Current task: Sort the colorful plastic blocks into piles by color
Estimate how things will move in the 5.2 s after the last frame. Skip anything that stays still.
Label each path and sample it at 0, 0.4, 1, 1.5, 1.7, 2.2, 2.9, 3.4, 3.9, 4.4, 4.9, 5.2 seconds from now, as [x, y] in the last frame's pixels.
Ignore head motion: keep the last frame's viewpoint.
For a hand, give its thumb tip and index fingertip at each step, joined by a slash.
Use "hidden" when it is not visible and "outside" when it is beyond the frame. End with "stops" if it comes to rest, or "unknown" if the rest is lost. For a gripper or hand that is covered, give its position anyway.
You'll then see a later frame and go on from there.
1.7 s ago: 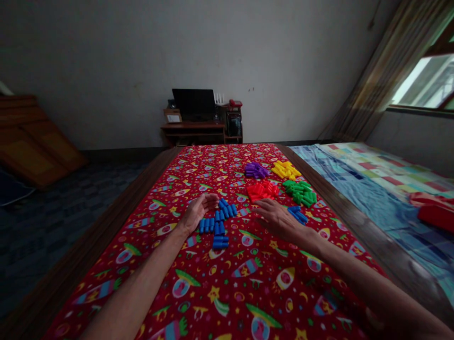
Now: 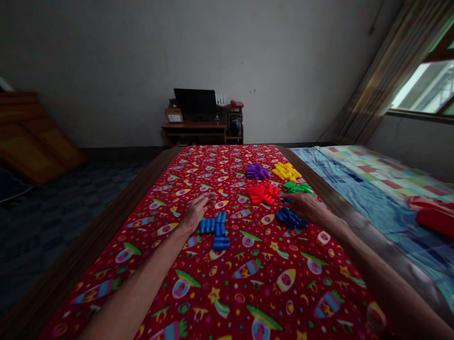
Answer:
blue plastic block: [220, 230] [220, 230] [220, 230] [231, 217] [227, 215] [240, 217] [279, 219] hidden hidden hidden hidden hidden
blue plastic block: [207, 226] [207, 226] [207, 226] [207, 226] [207, 226] [207, 226] [212, 226] [241, 218] [291, 228] hidden hidden hidden
blue plastic block: [221, 243] [221, 243] [221, 243] [221, 243] [221, 243] [221, 243] [221, 243] [221, 243] [226, 242] [257, 239] hidden hidden
left hand: [210, 198]/[213, 196] [211, 199]/[214, 197] [211, 200]/[214, 197] [233, 221]/[229, 219] [231, 219]/[227, 218] [244, 220]/[237, 228] [209, 231]/[214, 222] [240, 224]/[238, 216] [220, 247]/[221, 242] [256, 243]/[257, 238] [217, 204]/[220, 205] [189, 200]/[194, 198]
right hand: [285, 205]/[279, 202] [284, 202]/[282, 208] [229, 226]/[224, 223] [240, 217]/[239, 216] [258, 217]/[257, 216] [250, 224]/[242, 215] [286, 202]/[288, 208] [247, 222]/[246, 223] [296, 225]/[304, 226] [258, 242]/[249, 237] [295, 216]/[292, 214] [269, 223]/[271, 231]

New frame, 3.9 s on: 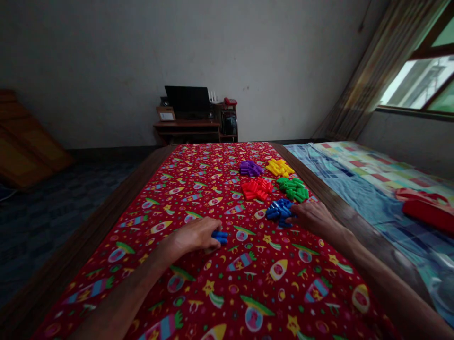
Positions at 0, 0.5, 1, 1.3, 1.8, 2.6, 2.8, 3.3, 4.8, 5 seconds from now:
blue plastic block: [220, 237] [249, 232] hidden hidden hidden hidden hidden hidden hidden hidden
left hand: [215, 243]/[216, 238] [249, 237]/[251, 233] [211, 201]/[214, 202] [183, 198]/[188, 197] [183, 200]/[189, 199] stops
right hand: [289, 219]/[297, 220] [251, 236]/[243, 232] [287, 210]/[285, 209] [262, 217]/[264, 225] [210, 247]/[216, 246] [210, 250]/[215, 248] [211, 249]/[214, 248] [215, 237]/[219, 239] stops

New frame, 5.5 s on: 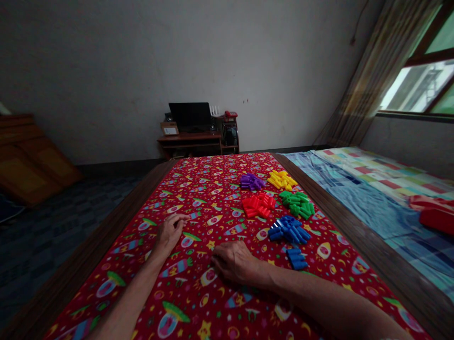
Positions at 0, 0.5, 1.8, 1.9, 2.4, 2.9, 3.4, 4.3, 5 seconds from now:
pile of red blocks: [258, 205] [258, 205] [248, 210] [237, 212] [236, 215] [236, 215] [236, 215] [236, 215] [219, 240]
pile of green blocks: [297, 204] [297, 204] [264, 208] [257, 212] [257, 214] [257, 214] [257, 214] [257, 214] [250, 232]
pile of blue blocks: [289, 230] [289, 230] [283, 238] [278, 241] [280, 240] stops
pile of yellow blocks: [282, 179] [282, 179] [282, 179] [282, 179] [279, 180] [271, 181] [251, 194] [244, 209] [242, 213]
pile of purple blocks: [251, 181] [251, 181] [251, 181] [251, 181] [251, 181] [251, 182] [224, 187] [209, 208] [227, 209]
left hand: [183, 221]/[188, 221] [181, 221]/[185, 220] [183, 221]/[186, 222] [183, 221]/[185, 222] [182, 222]/[185, 223] [182, 222]/[185, 223] [183, 221]/[186, 222] [180, 214]/[181, 209] [219, 212]/[223, 204]
right hand: [214, 263]/[218, 265] [213, 265]/[217, 265] [260, 188]/[251, 191] [257, 182]/[245, 187] [285, 165]/[280, 172] [267, 166]/[266, 173] [244, 173]/[236, 180] [259, 172]/[248, 176] [255, 191]/[243, 190]

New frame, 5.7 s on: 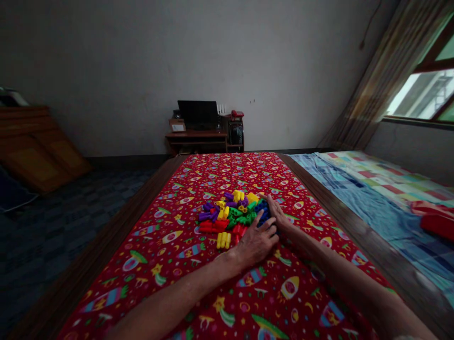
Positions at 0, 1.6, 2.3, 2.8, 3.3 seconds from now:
heap of mixed-color blocks: hidden [209, 216] [199, 205] [193, 204] [194, 202]
left hand: [275, 244]/[276, 241] [196, 219]/[193, 198] [203, 208]/[198, 191] [218, 234]/[222, 214] [200, 212]/[203, 199]
right hand: [267, 205]/[260, 196] [203, 178]/[205, 188] [218, 228]/[211, 203] [201, 178]/[200, 178] [221, 209]/[216, 193]

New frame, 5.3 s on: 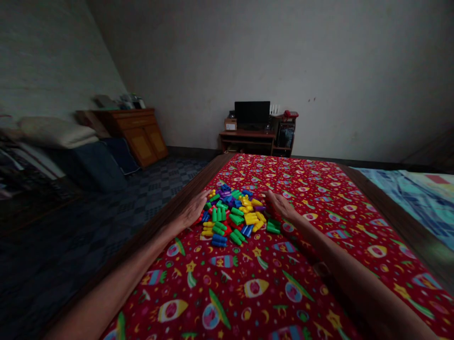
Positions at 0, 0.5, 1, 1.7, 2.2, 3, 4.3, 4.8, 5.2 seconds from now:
heap of mixed-color blocks: [233, 213] [235, 214] [236, 214] [249, 224] [255, 229] [263, 238] [285, 238] [281, 237] [281, 237]
left hand: [207, 197]/[212, 190] [211, 191]/[218, 191] [216, 193]/[222, 191] [249, 187]/[259, 185] unknown
right hand: [268, 191]/[259, 195] [362, 228]/[357, 220] stops

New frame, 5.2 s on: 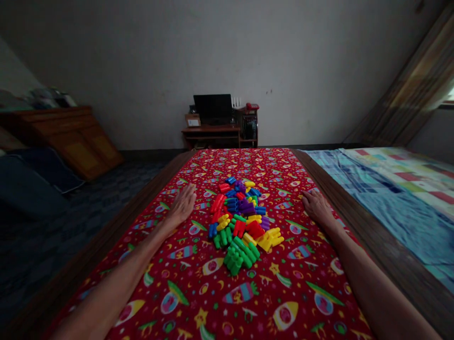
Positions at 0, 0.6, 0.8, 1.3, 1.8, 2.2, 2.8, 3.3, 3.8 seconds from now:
heap of mixed-color blocks: [241, 221] [241, 221] [240, 220] [247, 226] [247, 208] [247, 212] [243, 205] [242, 213] [242, 213]
yellow plastic block: hidden hidden hidden [278, 201] [280, 199] [280, 199] [280, 199] [281, 194] [294, 179]
left hand: [192, 197]/[193, 187] [191, 203]/[192, 188] [219, 184]/[223, 178] [254, 213]/[262, 205] [259, 235]/[269, 228] [227, 216]/[234, 199] [236, 215]/[229, 188] [214, 194]/[220, 191] [213, 196]/[219, 193]
right hand: [302, 198]/[301, 195] [302, 197]/[301, 194] [303, 197]/[301, 193] [302, 197]/[301, 194] [299, 197]/[297, 189] [290, 212]/[284, 197] [246, 207]/[247, 187] [284, 195]/[282, 193] [263, 181]/[262, 177]

